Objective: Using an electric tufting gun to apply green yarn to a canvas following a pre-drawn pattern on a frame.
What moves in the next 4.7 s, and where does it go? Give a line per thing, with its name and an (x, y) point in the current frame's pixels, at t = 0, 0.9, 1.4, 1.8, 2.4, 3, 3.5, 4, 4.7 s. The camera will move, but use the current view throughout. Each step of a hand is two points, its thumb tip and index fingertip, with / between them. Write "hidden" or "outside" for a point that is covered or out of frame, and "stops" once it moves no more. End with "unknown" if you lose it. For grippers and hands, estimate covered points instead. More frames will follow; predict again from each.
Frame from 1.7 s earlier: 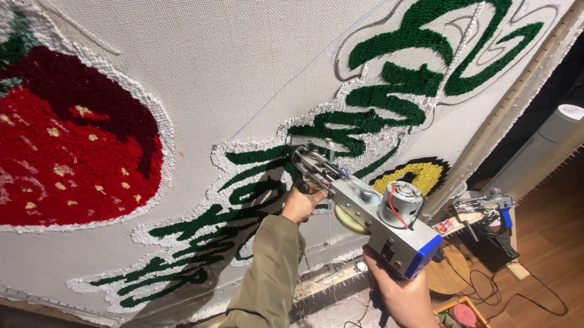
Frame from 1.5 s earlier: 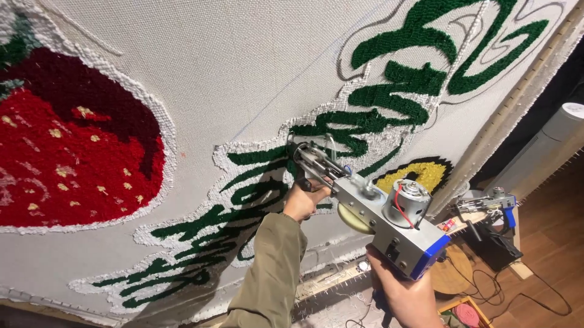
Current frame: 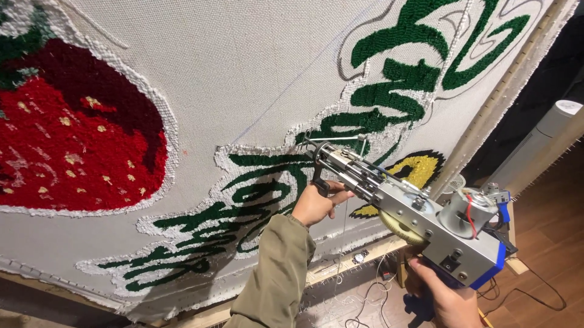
silver and blue electric tufting gun: (413, 219) (401, 219) (391, 214) (376, 204) (366, 203) (365, 194) (384, 201) (414, 216) (409, 219)
strand of white yarn: (343, 232) (339, 241) (330, 236) (329, 232) (324, 231) (331, 226) (336, 221) (344, 234) (348, 244)
left hand: (350, 193)/(346, 191) (348, 206)/(341, 206) (342, 200)/(339, 203) (332, 189)/(325, 187) (325, 184)/(317, 180) (327, 177)/(313, 176) (335, 184)/(326, 180) (351, 191)/(348, 189) (355, 204)/(351, 206)
right hand: (413, 259)/(420, 258) (408, 267)/(411, 265) (396, 257)/(399, 272) (378, 247)/(385, 238) (365, 241)/(371, 228) (361, 235)/(369, 223) (386, 243)/(390, 247) (419, 257)/(426, 253) (417, 264)/(419, 264)

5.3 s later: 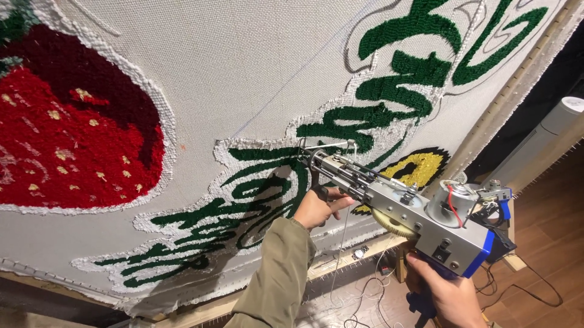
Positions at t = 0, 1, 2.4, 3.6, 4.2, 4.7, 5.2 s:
silver and blue electric tufting gun: (403, 212) (371, 191) (434, 215) (396, 203) (377, 190) (380, 190) (407, 202)
strand of white yarn: (343, 239) (334, 224) (358, 245) (345, 237) (337, 227) stops
left hand: (354, 200)/(350, 202) (332, 175)/(334, 171) (373, 195)/(367, 197) (353, 194)/(348, 199) (336, 177)/(335, 181) (338, 172)/(338, 168) (352, 185)/(344, 187)
right hand: (411, 257)/(415, 257) (371, 233)/(381, 221) (440, 260)/(444, 251) (402, 248)/(404, 251) (380, 232)/(381, 220) (382, 226)/(394, 214) (417, 247)/(419, 243)

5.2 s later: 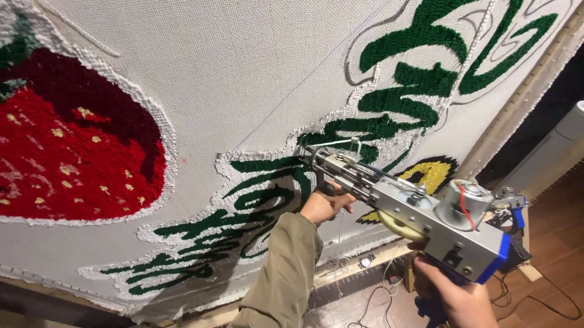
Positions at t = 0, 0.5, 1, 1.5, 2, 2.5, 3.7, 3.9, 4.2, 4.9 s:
silver and blue electric tufting gun: (410, 215) (437, 228) (413, 220) (400, 214) (381, 205) (386, 200) (418, 223) (414, 224) (405, 213) (383, 204)
strand of white yarn: (339, 243) (375, 247) (357, 252) (356, 250) (343, 241) hidden (363, 254) (360, 254) (354, 249) (346, 238)
left hand: (353, 197)/(345, 198) (376, 207)/(371, 210) (360, 207)/(354, 208) (352, 201)/(341, 199) (339, 189)/(341, 191) (346, 182)/(344, 182) (368, 211)/(355, 209) (365, 210)/(353, 209) (360, 204)/(347, 204) (341, 190)/(341, 199)
right hand: (419, 264)/(423, 259) (445, 276)/(450, 275) (423, 268)/(429, 280) (405, 261)/(411, 271) (382, 251)/(391, 238) (388, 245)/(400, 234) (431, 276)/(436, 273) (426, 272)/(431, 269) (415, 263)/(422, 262) (386, 245)/(394, 232)

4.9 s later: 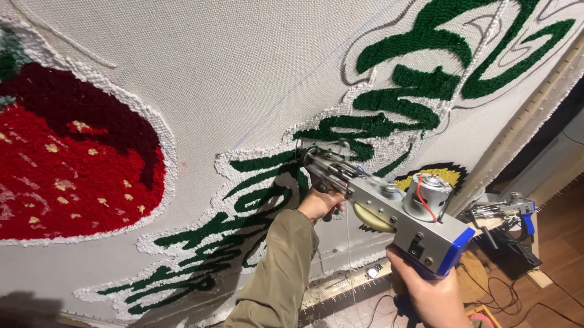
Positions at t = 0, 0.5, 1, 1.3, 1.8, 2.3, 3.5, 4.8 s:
silver and blue electric tufting gun: (386, 210) (391, 207) (411, 215) (442, 226) (410, 229) (300, 238) (290, 260) (298, 232)
strand of white yarn: (349, 246) (356, 250) (365, 254) (381, 263) (333, 292) (297, 315) (288, 309) outside
left hand: (343, 196)/(343, 206) (350, 189)/(350, 190) (361, 202)/(348, 202) (376, 207)/(362, 203) (352, 220)/(356, 222) (255, 272)/(263, 273) (243, 289)/(251, 289) (259, 249)/(257, 261)
right hand: (390, 255)/(398, 240) (398, 253)/(406, 238) (423, 267)/(430, 253) (456, 283)/(460, 274) (446, 277)/(446, 281) (347, 186)/(331, 184) (314, 178)/(316, 180) outside

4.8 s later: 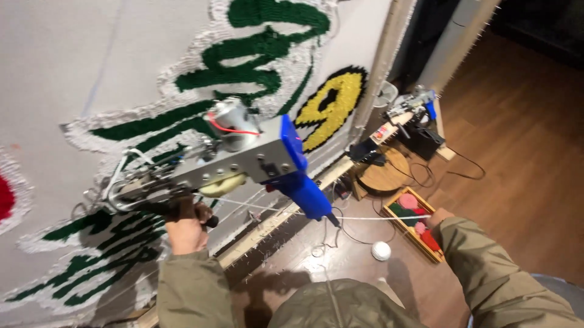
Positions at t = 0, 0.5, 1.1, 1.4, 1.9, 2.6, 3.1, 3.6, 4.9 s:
silver and blue electric tufting gun: (228, 169) (255, 171) (278, 172) (290, 164) (313, 153) (332, 147) (336, 146) (340, 143) (305, 131)
strand of white yarn: (365, 219) (433, 88) (401, 115) (282, 202) (289, 197) (288, 215) (286, 217) (286, 209) (275, 191)
left hand: (191, 197)/(192, 209) (222, 193)/(220, 200) (234, 190)/(234, 183) (244, 181)/(245, 180) (257, 175)/(261, 175) (278, 173)/(280, 171) (283, 172)/(284, 171) (282, 149)/(275, 142) (261, 128)/(252, 125)
right hand: (419, 220)/(432, 221) (487, 7)/outside (403, 39)/(388, 30) (359, 168)/(349, 157) (395, 178)/(354, 161) (366, 175)/(367, 168) (372, 175)/(372, 171) (351, 182)/(362, 193) (313, 175)/(318, 154)

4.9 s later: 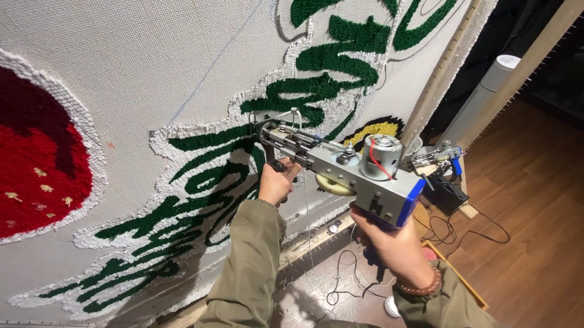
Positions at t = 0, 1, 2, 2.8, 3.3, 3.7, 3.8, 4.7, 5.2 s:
silver and blue electric tufting gun: (345, 174) (334, 166) (385, 186) (365, 179) (339, 167) (338, 167) (336, 168) (355, 168) (383, 180)
strand of white yarn: (308, 228) hidden (322, 218) (311, 230) (307, 220) (303, 217) (303, 215) (316, 219) (324, 221)
left hand: (300, 165)/(290, 161) (294, 148)/(294, 146) (327, 170)/(332, 175) (319, 179)/(322, 178) (301, 162)/(295, 166) (299, 160)/(290, 165) (298, 160)/(291, 166) (307, 161)/(294, 159) (328, 171)/(317, 169)
right hand: (355, 217)/(360, 198) (334, 205)/(344, 192) (396, 233)/(394, 229) (377, 223)/(382, 216) (344, 210)/(353, 199) (342, 206)/(348, 193) (341, 208)/(349, 194) (362, 210)/(367, 205) (394, 225)/(395, 223)

